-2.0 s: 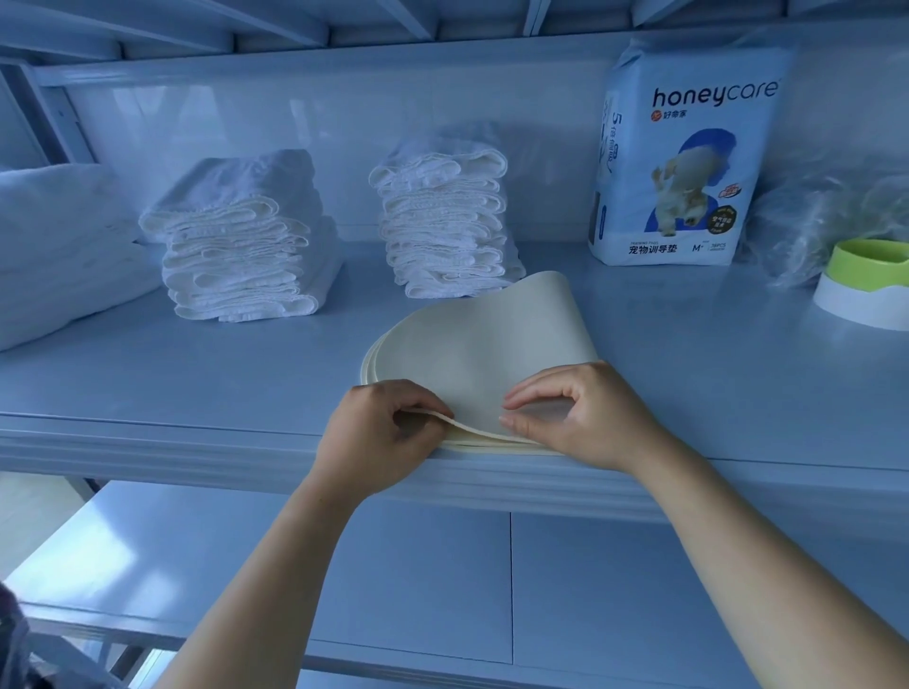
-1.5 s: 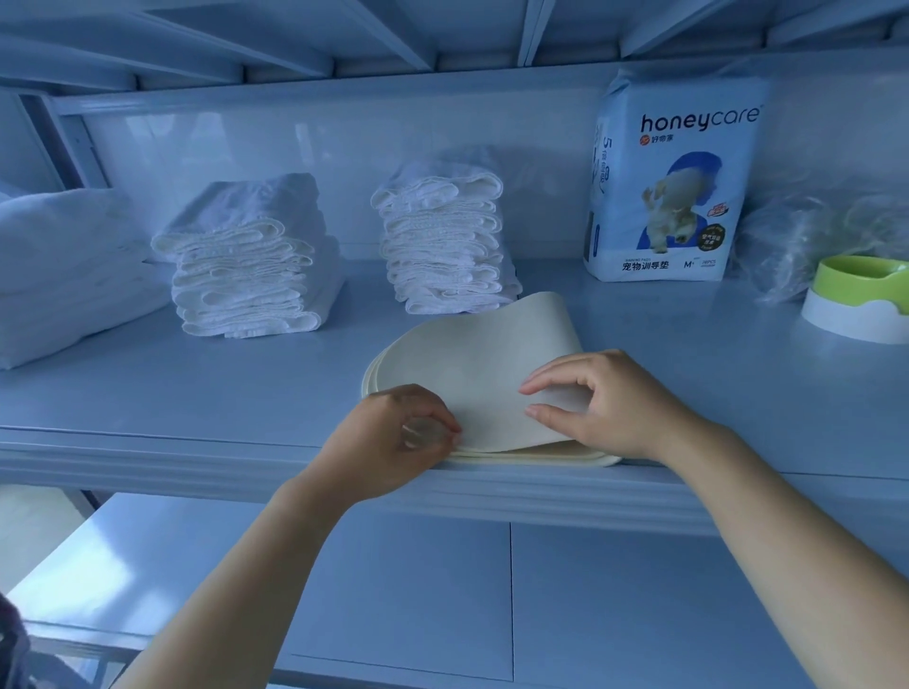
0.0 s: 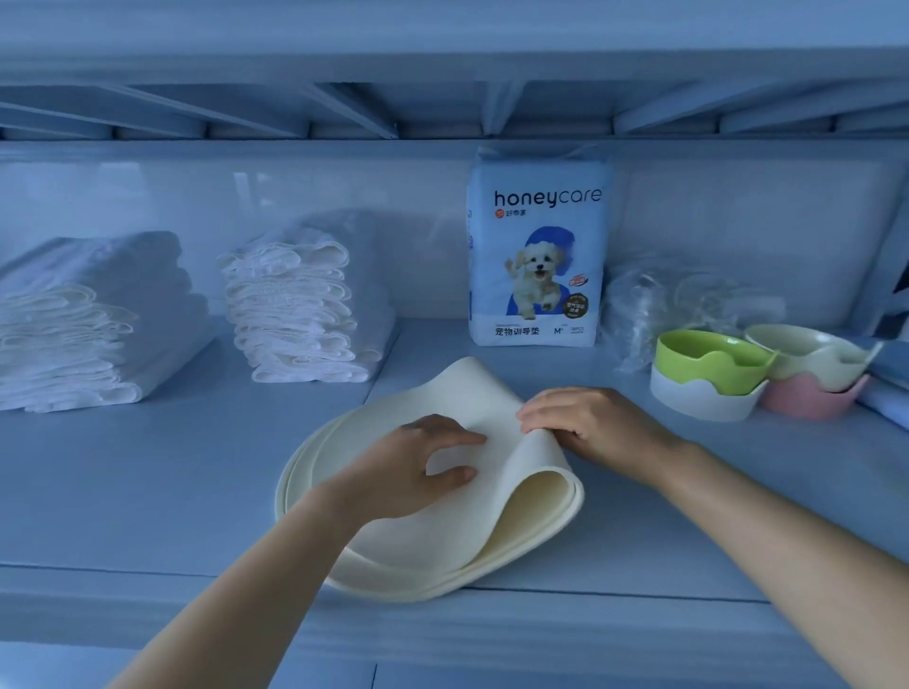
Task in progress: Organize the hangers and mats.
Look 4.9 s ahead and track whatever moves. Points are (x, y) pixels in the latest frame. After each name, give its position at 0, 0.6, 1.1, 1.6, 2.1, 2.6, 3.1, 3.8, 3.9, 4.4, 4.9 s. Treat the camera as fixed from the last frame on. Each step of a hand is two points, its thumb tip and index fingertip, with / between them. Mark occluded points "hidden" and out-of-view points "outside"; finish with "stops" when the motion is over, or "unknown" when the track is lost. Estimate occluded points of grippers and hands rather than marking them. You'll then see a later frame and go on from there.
folded cream mats: (433, 480) (484, 488) (474, 502) (478, 501) (490, 483) (546, 429) (540, 442) (541, 444) (540, 444) (541, 445) (547, 421)
left hand: (473, 468)/(487, 436) (490, 431)/(497, 415) (451, 405)/(452, 400) (453, 402)/(432, 388) (467, 371)/(463, 359) (524, 342)/(516, 329) (528, 381)/(525, 363) (517, 377)/(509, 364) (511, 376)/(502, 362) (505, 372)/(498, 356) (484, 344)/(514, 344)
right hand: (538, 430)/(527, 435) (548, 399)/(528, 388) (485, 411)/(479, 378) (480, 416)/(473, 385) (510, 388)/(507, 358) (563, 348)/(566, 320) (550, 378)/(551, 359) (558, 374)/(555, 358) (559, 374)/(555, 359) (564, 371)/(555, 367) (582, 348)/(561, 333)

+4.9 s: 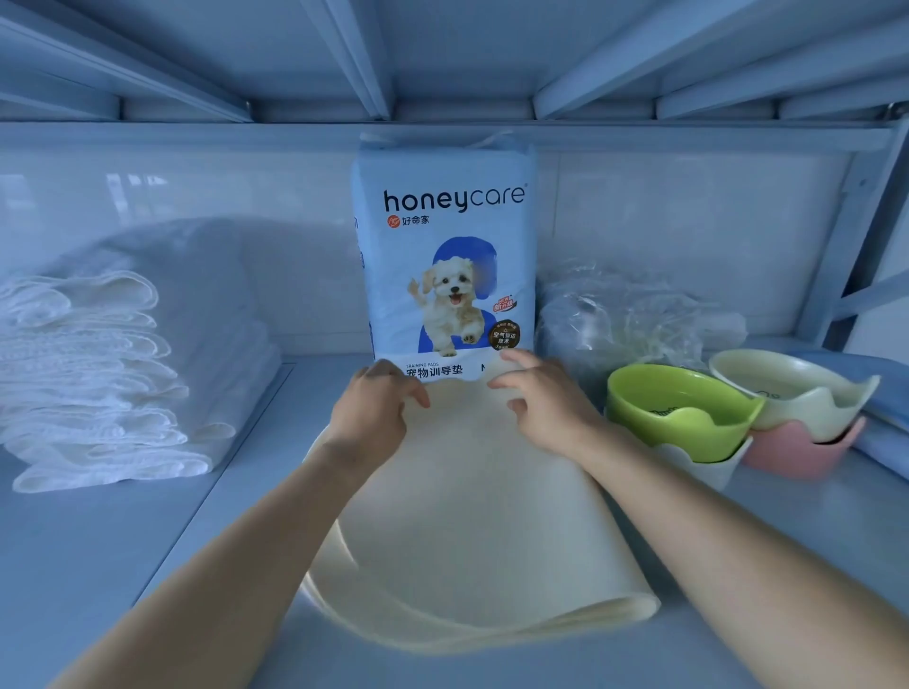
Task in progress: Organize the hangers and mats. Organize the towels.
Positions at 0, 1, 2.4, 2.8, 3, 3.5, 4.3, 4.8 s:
folded cream mats: (472, 504) (476, 494) (465, 491) (478, 482) (481, 478) (483, 478) (490, 474) (490, 474)
left hand: (381, 401)/(424, 397) (440, 436)/(422, 419) (381, 425)/(396, 394) (394, 400)/(431, 391) (400, 411)/(424, 399) (447, 457)/(454, 430) (370, 474)/(382, 460) (58, 499)/(87, 480)
right hand: (512, 396)/(486, 377) (498, 426)/(494, 418) (511, 430)/(491, 425) (530, 417)/(503, 401) (535, 423)/(508, 409) (483, 453)/(493, 455) (412, 462)/(401, 450) (109, 506)/(104, 495)

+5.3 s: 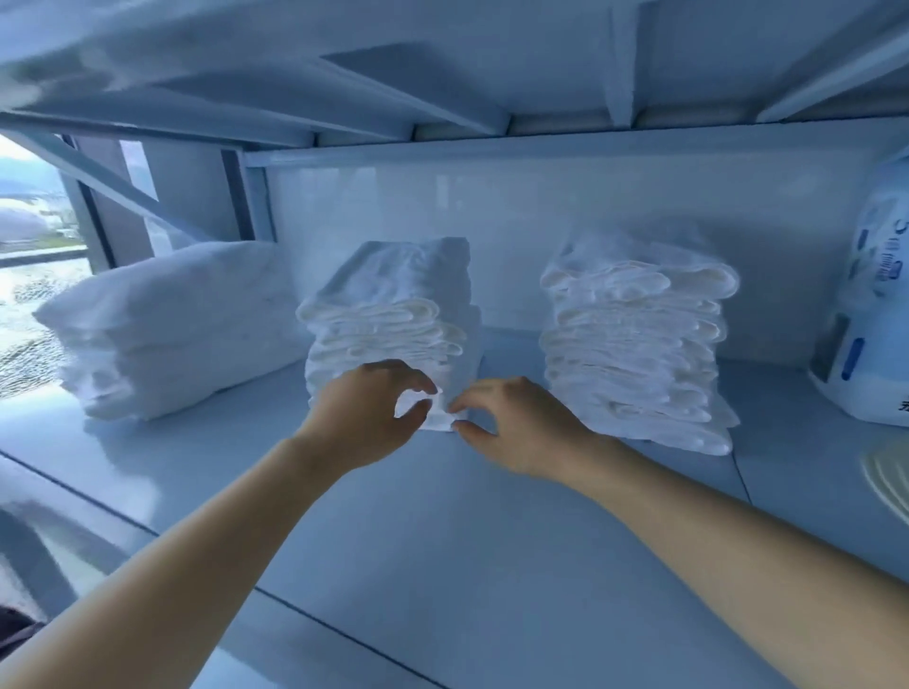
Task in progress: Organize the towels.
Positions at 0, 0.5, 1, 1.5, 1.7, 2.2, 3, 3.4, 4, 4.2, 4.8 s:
short stack of white towels: (178, 327) (178, 327) (178, 327) (178, 327) (178, 327) (192, 311) (244, 295) (240, 294) (247, 288) stops
left hand: (422, 399)/(434, 390) (312, 435)/(322, 422) (231, 430)/(243, 416) (120, 385)/(124, 356) (120, 393)/(87, 315) (187, 385)/(156, 302) (251, 360)/(238, 285) (238, 356)/(231, 295) (253, 346)/(260, 293) (246, 352)/(249, 303) (263, 314)/(267, 268)
right hand: (452, 419)/(444, 407) (345, 435)/(339, 420) (264, 457)/(254, 441) (175, 395)/(165, 353) (157, 380)/(137, 308) (166, 375)/(162, 310) (278, 355)/(261, 295) (252, 345)/(261, 294) (290, 346)/(285, 291) (286, 346)/(279, 290) (277, 297)/(272, 245)

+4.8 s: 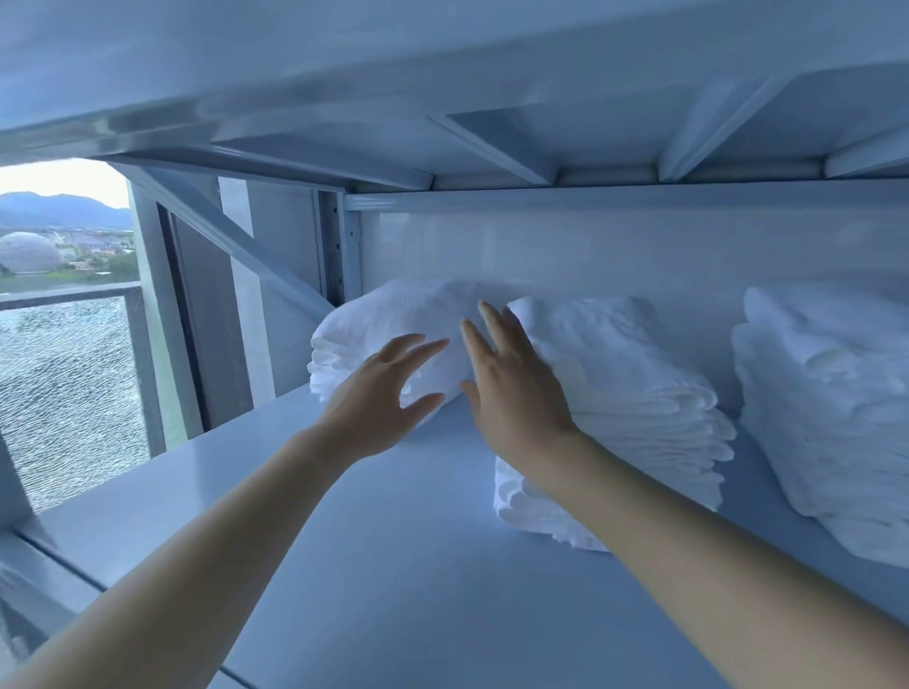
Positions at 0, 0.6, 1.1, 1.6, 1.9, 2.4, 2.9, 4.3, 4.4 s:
medium stack of white towels: (614, 419) (614, 419) (599, 422) (553, 393) (551, 393) (539, 388) (507, 374) (498, 365) (498, 365)
left hand: (441, 392)/(446, 335) (578, 424)/(589, 373) (575, 509)/(577, 383) (507, 454)/(522, 362) (490, 456)/(513, 362) (490, 440)/(514, 361) (463, 434)/(480, 351) (568, 422)/(562, 356) (605, 425)/(602, 363)
right hand: (468, 373)/(466, 308) (581, 424)/(593, 368) (587, 494)/(596, 390) (536, 458)/(537, 358) (570, 473)/(555, 365) (552, 462)/(546, 365) (514, 436)/(506, 355) (594, 433)/(599, 367) (637, 426)/(643, 360)

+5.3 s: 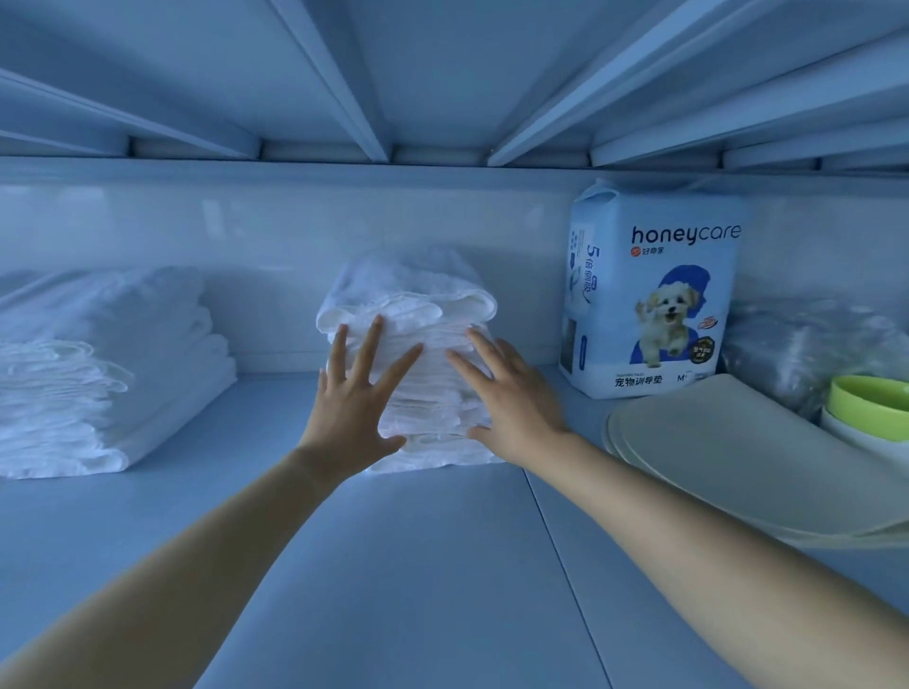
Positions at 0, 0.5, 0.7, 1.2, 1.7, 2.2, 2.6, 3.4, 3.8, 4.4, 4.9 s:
tall stack of white towels: (415, 361) (410, 360) (410, 360) (412, 359) (405, 361) (312, 366) (318, 367) (285, 359) (287, 358) (283, 361) (254, 363)
left hand: (408, 441)/(416, 343) (409, 445)/(421, 347) (422, 456)/(422, 344) (391, 462)/(414, 350) (352, 446)/(401, 347) (264, 476)/(284, 362) (292, 476)/(297, 364) (186, 447)/(240, 368) (215, 473)/(222, 455) (162, 488)/(179, 475) (161, 471)/(172, 433)
right hand: (465, 428)/(449, 345) (469, 423)/(447, 341) (460, 430)/(446, 341) (450, 437)/(450, 342) (436, 441)/(439, 347) (355, 446)/(338, 356) (365, 449)/(351, 365) (319, 437)/(303, 354) (324, 433)/(310, 362) (308, 438)/(299, 360) (274, 441)/(262, 363)

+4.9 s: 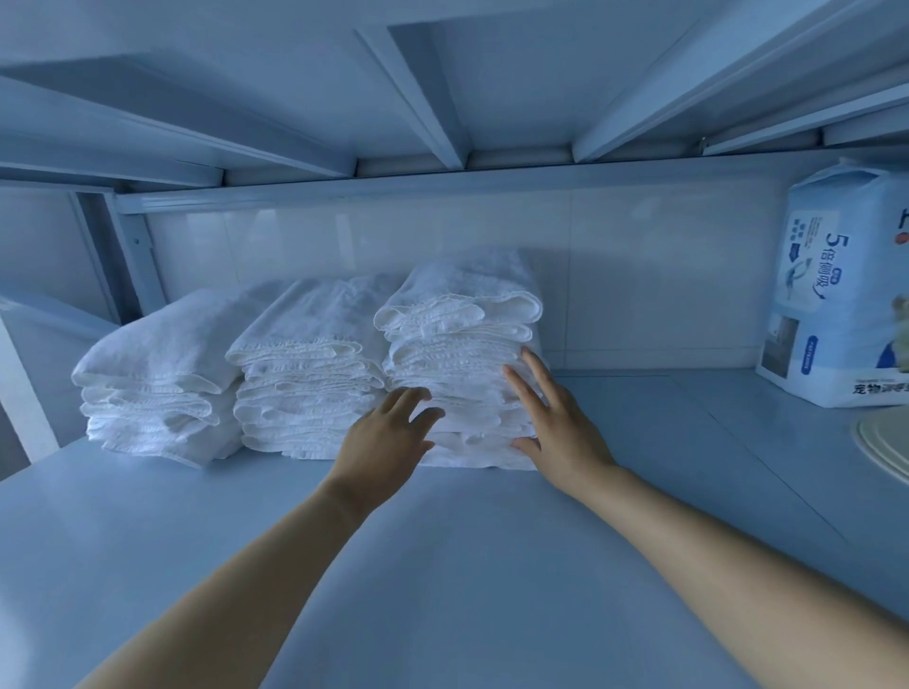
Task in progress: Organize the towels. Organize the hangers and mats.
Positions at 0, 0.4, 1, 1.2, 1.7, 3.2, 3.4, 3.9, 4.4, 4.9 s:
left hand: (419, 459)/(428, 425) (440, 473)/(462, 410) (418, 440)/(462, 400) (424, 444)/(463, 403) (436, 442)/(467, 406) unknown
right hand: (514, 437)/(508, 362) (515, 435)/(490, 376) (511, 427)/(490, 368) (511, 430)/(490, 370) (505, 441)/(486, 397) unknown

